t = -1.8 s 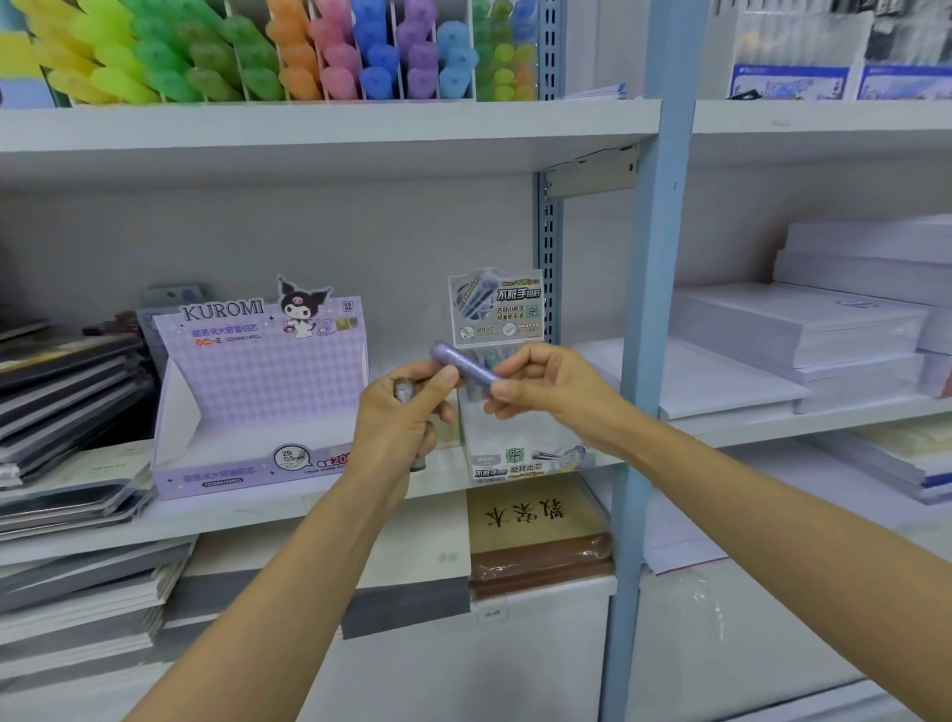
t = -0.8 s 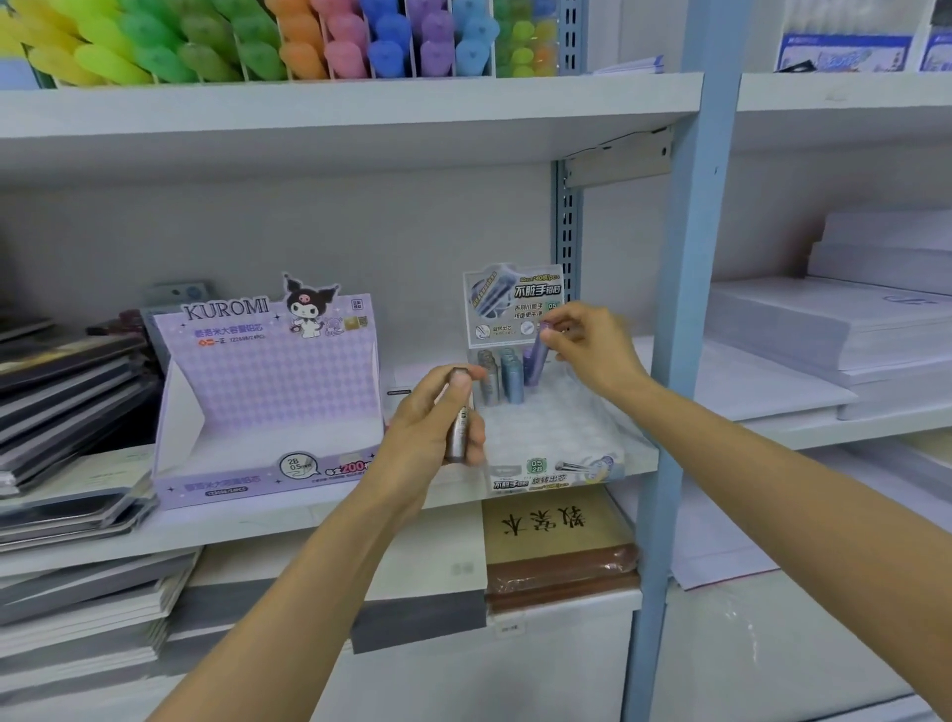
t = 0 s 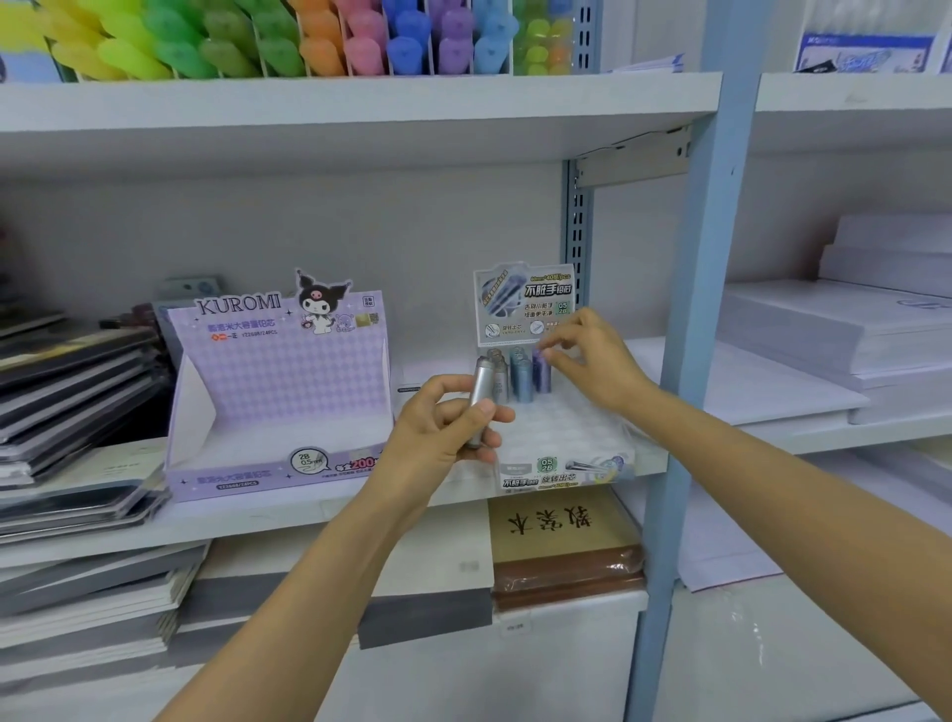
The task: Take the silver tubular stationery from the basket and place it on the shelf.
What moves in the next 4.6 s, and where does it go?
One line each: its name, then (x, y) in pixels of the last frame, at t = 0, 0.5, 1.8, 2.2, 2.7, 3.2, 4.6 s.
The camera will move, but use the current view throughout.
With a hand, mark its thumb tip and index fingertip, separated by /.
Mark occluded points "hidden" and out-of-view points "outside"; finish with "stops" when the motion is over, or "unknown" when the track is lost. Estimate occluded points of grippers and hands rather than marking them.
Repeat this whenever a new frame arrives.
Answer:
silver tube: (480, 399) (515, 371) hidden hidden hidden hidden hidden
left hand: (490, 401)/(486, 383) (519, 421)/(495, 389) (448, 555)/(451, 531) outside outside outside outside
right hand: (545, 351)/(540, 346) (528, 340)/(525, 322) (480, 441)/(470, 440) outside outside outside outside

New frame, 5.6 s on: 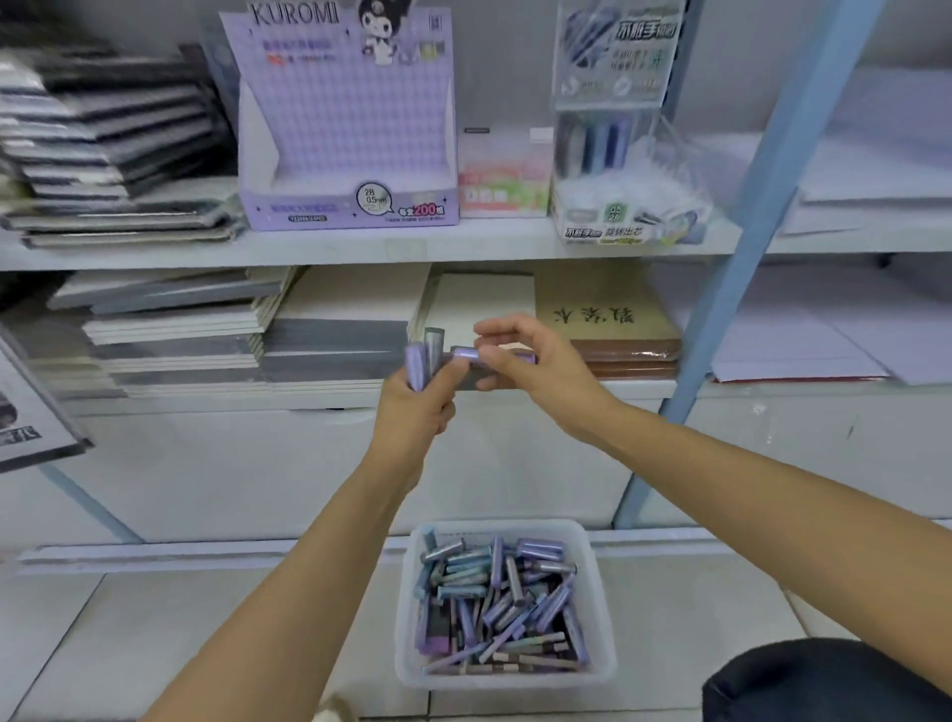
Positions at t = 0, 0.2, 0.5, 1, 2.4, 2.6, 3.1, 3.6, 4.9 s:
purple tube: (492, 356) (519, 283) (571, 222) (655, 87) hidden hidden hidden hidden hidden
silver tube: (434, 359) (454, 281) (497, 185) (555, 133) (598, 105) (591, 127) (631, 84) (587, 144) hidden
purple tube: (416, 372) (436, 297) (470, 205) (521, 148) (528, 137) (526, 125) (520, 140) (526, 161) (640, 139)
left hand: (460, 359)/(453, 375) (492, 282)/(487, 293) (535, 192)/(538, 196) (563, 136)/(581, 138) (577, 121)/(576, 137) (580, 103)/(579, 118) (527, 116)/(558, 121) (535, 149)/(540, 145) (598, 231)/(620, 197)
right hand: (484, 352)/(475, 338) (513, 290)/(509, 264) (561, 207)/(555, 182) (653, 81)/(672, 44) (645, 96)/(640, 78) (618, 151)/(610, 146) (662, 41)/(649, 30) (590, 117)/(581, 109) (652, 112)/(645, 101)

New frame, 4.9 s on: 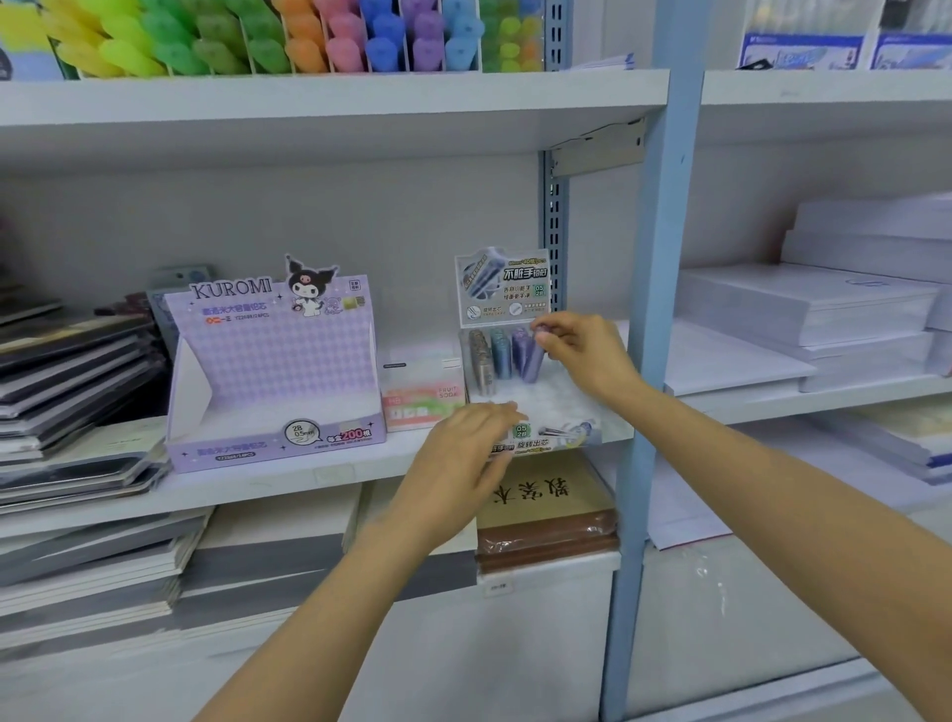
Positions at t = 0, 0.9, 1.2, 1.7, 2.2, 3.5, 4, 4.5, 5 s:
silver tube: hidden hidden outside outside outside outside outside (444, 595) (551, 341)
blue tube: hidden hidden hidden hidden hidden outside outside (420, 698) (465, 501)
blue tube: hidden hidden hidden hidden hidden hidden hidden (401, 655) (435, 466)
silver tube: hidden hidden hidden hidden hidden hidden hidden (397, 702) (435, 519)
left hand: (509, 445)/(523, 412) (498, 442)/(507, 413) (409, 625)/(415, 619) outside outside outside outside (438, 626)/(443, 632) (463, 429)/(479, 449)
right hand: (538, 336)/(532, 326) (525, 350)/(517, 346) (409, 639)/(407, 644) outside outside outside outside (446, 573)/(436, 567) (561, 319)/(559, 311)

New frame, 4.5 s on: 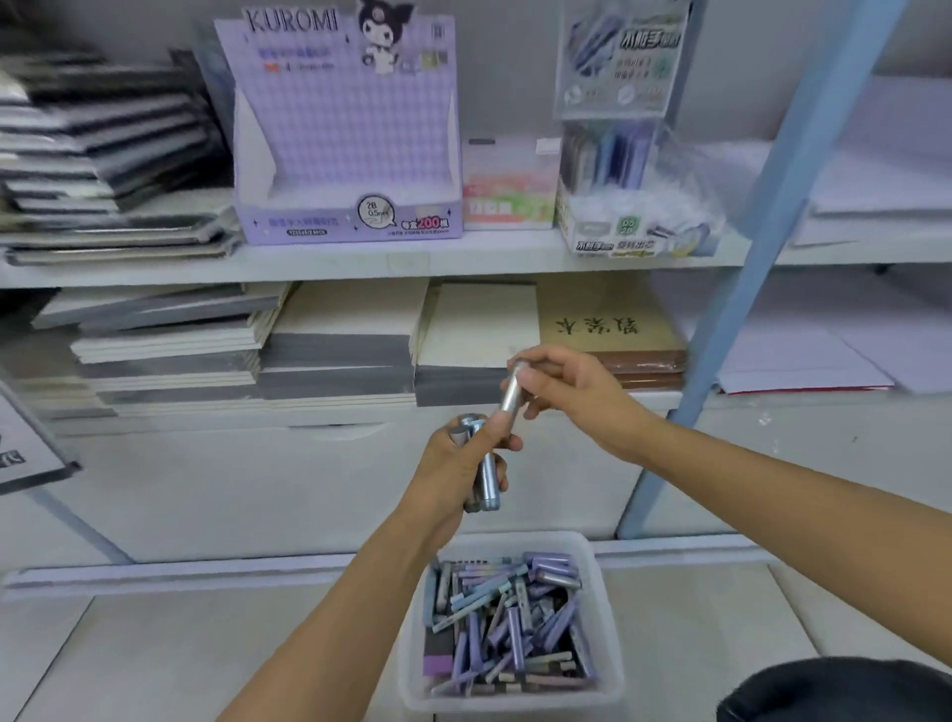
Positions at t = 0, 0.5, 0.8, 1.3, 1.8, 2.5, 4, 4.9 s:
silver tube: (513, 393) (690, 112) (653, 138) (602, 158) (595, 164) hidden hidden hidden
blue tube: (486, 470) (559, 290) (556, 251) (556, 235) (551, 233) (591, 161) (609, 159) hidden
blue tube: (470, 435) (534, 244) (519, 200) (508, 188) (500, 187) (511, 166) (549, 187) (649, 133)
silver tube: (466, 470) (525, 304) (512, 258) (503, 244) (494, 243) (516, 232) (506, 234) (551, 198)
left hand: (510, 412)/(508, 425) (569, 205)/(583, 233) (563, 170)/(557, 197) (558, 163)/(551, 189) (553, 163)/(539, 191) (552, 137)/(557, 153) (571, 166)/(556, 182) (557, 141)/(585, 152)
right hand: (518, 374)/(507, 368) (712, 78)/(712, 67) (663, 111)/(662, 98) (616, 133)/(611, 128) (581, 158)/(607, 136) (609, 168)/(609, 149) (607, 139)/(610, 133) (656, 108)/(649, 100)

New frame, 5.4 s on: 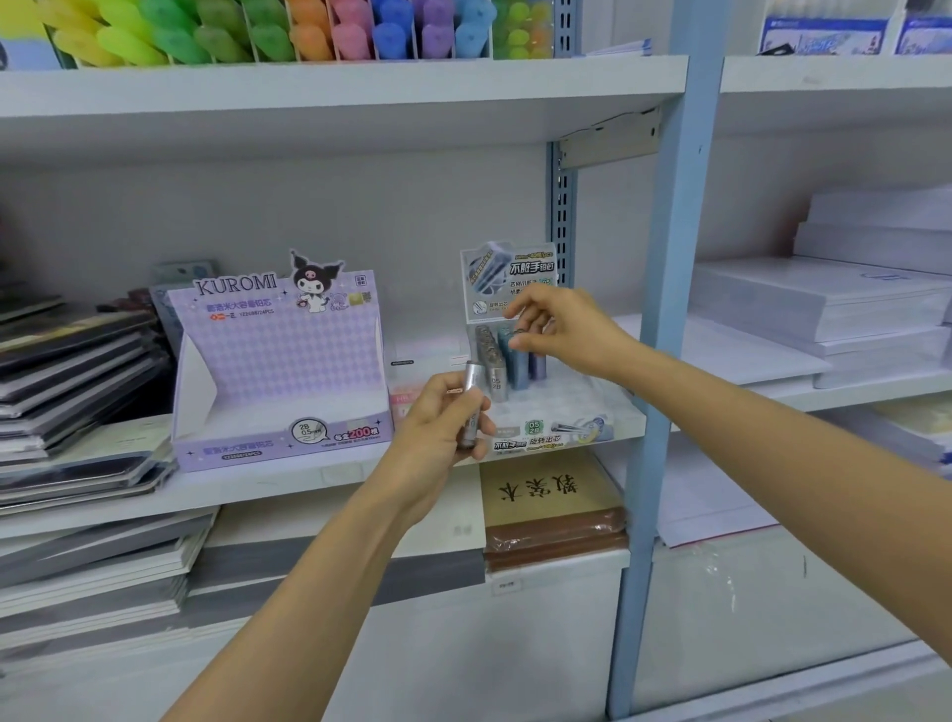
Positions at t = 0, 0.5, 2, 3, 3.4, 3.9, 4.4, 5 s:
silver tube: (472, 403) (476, 402) (502, 385) hidden hidden hidden hidden hidden
left hand: (478, 390)/(484, 391) (486, 398)/(479, 381) (494, 460)/(502, 418) outside outside outside outside outside
right hand: (512, 344)/(508, 326) (511, 329)/(506, 322) (503, 366)/(496, 352) outside outside outside outside outside

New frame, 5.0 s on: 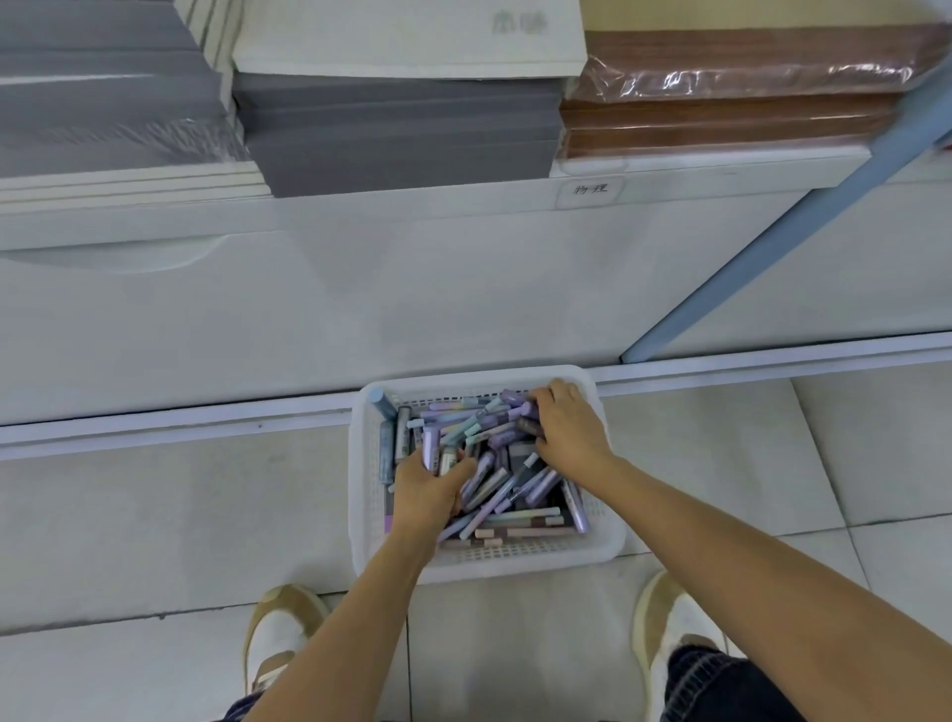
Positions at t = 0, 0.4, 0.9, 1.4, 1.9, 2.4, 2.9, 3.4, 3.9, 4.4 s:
pair of purple tubes: (437, 454) (437, 457) (407, 408) (472, 399) hidden hidden hidden hidden hidden hidden
silver tube: (530, 426) (525, 429) (516, 436) (563, 337) hidden hidden hidden hidden hidden hidden
purple tube: (518, 400) (523, 404) (542, 384) (596, 327) hidden hidden hidden hidden hidden hidden
left hand: (465, 467)/(458, 477) (456, 462)/(461, 472) (443, 389)/(440, 406) (561, 371)/(529, 379) unknown
right hand: (542, 432)/(535, 395) (530, 424)/(540, 417) (468, 427)/(463, 422) (469, 270)/(542, 310) unknown

